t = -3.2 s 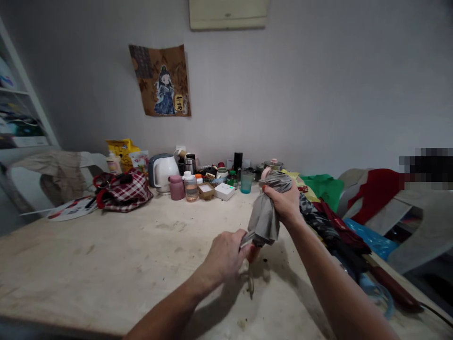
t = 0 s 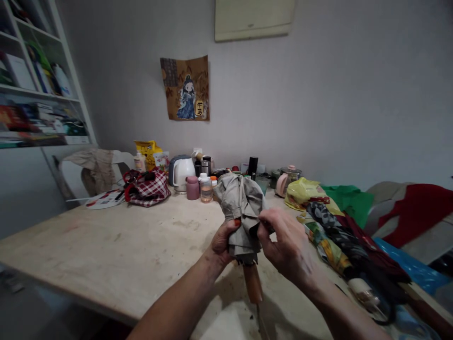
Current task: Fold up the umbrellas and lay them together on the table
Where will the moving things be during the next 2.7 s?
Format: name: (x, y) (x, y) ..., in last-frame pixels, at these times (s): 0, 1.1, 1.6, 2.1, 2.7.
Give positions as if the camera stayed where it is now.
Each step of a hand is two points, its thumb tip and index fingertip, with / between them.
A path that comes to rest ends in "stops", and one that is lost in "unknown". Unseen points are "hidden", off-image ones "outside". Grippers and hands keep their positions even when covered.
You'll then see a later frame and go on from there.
gray folding umbrella with wooden handle: (243, 227) (249, 227) (252, 231) (258, 238) (270, 247)
left hand: (240, 223)/(245, 221) (248, 237)/(254, 223) (253, 241)/(254, 225) unknown
right hand: (263, 221)/(258, 226) (274, 217)/(268, 222) (266, 216)/(269, 205) (288, 192)/(284, 181) (285, 201)/(288, 208)

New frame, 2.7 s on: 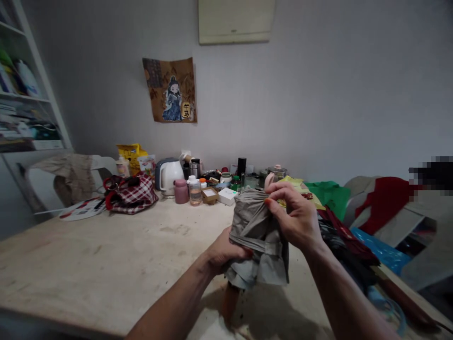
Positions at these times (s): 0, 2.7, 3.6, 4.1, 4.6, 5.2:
gray folding umbrella with wooden handle: (255, 245) (250, 234) (247, 249) (248, 236) (252, 236) (253, 233)
right hand: (267, 200)/(269, 206) (243, 210)/(249, 202) (236, 218)/(241, 207) (240, 209)/(248, 202) (253, 201)/(259, 197) (253, 210)/(248, 211)

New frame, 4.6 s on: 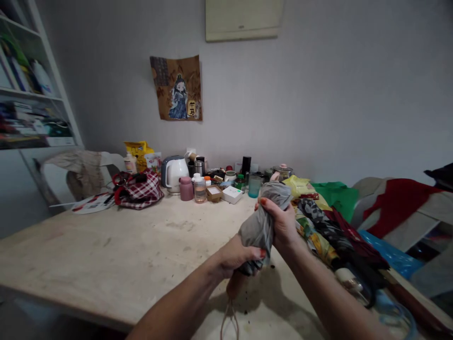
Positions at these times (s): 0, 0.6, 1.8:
gray folding umbrella with wooden handle: (258, 234) (259, 231) (254, 247)
left hand: (264, 256)/(264, 246) (239, 242)/(262, 233) (261, 266)/(260, 262)
right hand: (260, 200)/(266, 195) (260, 208)/(254, 209) (244, 228)/(244, 222)

